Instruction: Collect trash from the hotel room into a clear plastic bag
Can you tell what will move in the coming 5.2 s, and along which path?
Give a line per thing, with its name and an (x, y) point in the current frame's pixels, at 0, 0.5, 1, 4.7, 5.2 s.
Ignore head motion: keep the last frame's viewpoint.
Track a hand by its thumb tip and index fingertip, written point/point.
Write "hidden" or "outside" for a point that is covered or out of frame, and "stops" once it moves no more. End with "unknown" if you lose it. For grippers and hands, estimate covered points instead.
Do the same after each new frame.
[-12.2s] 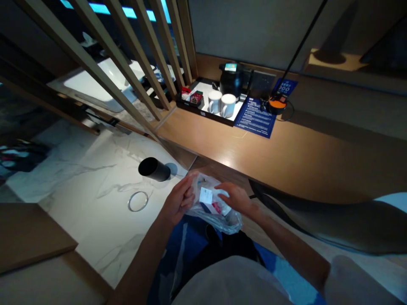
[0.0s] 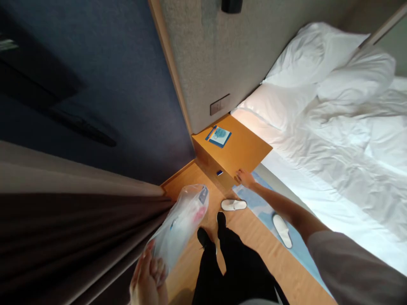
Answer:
large clear plastic trash bag: (180, 227) (198, 215) (207, 208) hidden hidden
light blue recycling card: (220, 136) (232, 129) stops
blue notepad holder with paper and pencil: (218, 136) (230, 130) stops
right hand: (238, 177)/(236, 175) (223, 136)/(225, 131) (227, 202)/(221, 199) (244, 217)/(242, 217) unknown

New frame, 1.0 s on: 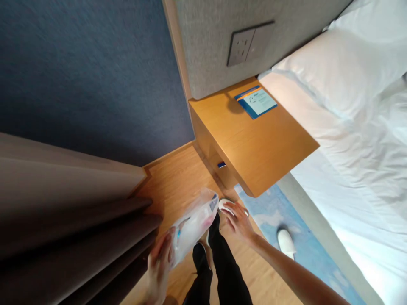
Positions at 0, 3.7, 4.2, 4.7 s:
large clear plastic trash bag: (193, 227) hidden hidden outside
right hand: (227, 215)/(219, 207) (248, 235)/(245, 235) unknown

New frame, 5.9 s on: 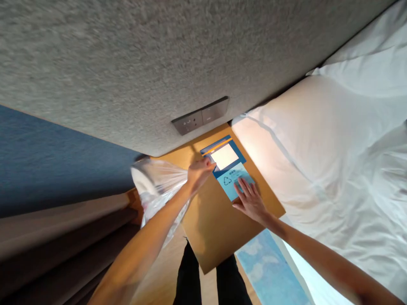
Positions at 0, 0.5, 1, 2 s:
large clear plastic trash bag: (159, 191) (166, 185) stops
light blue recycling card: (235, 181) (247, 231) (226, 155) (224, 144)
left hand: (213, 164)/(208, 170) (215, 154)/(205, 160) stops
right hand: (234, 205)/(234, 186) (257, 236)/(246, 235) (239, 155)/(227, 156) (228, 151)/(222, 145)

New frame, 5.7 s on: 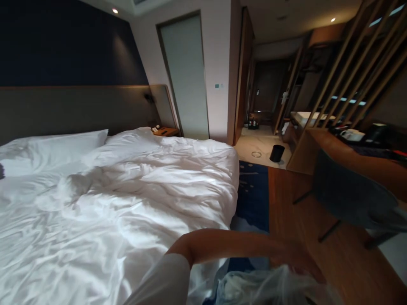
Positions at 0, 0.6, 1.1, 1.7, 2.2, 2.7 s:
large clear plastic trash bag: (273, 288) (277, 157) (261, 130) (223, 120) (198, 121) (176, 123)
left hand: (317, 256)/(311, 257) (269, 151)/(261, 149) (250, 124)/(250, 127) (221, 117)/(223, 120) (192, 116)/(193, 118) (176, 122)/(178, 126)

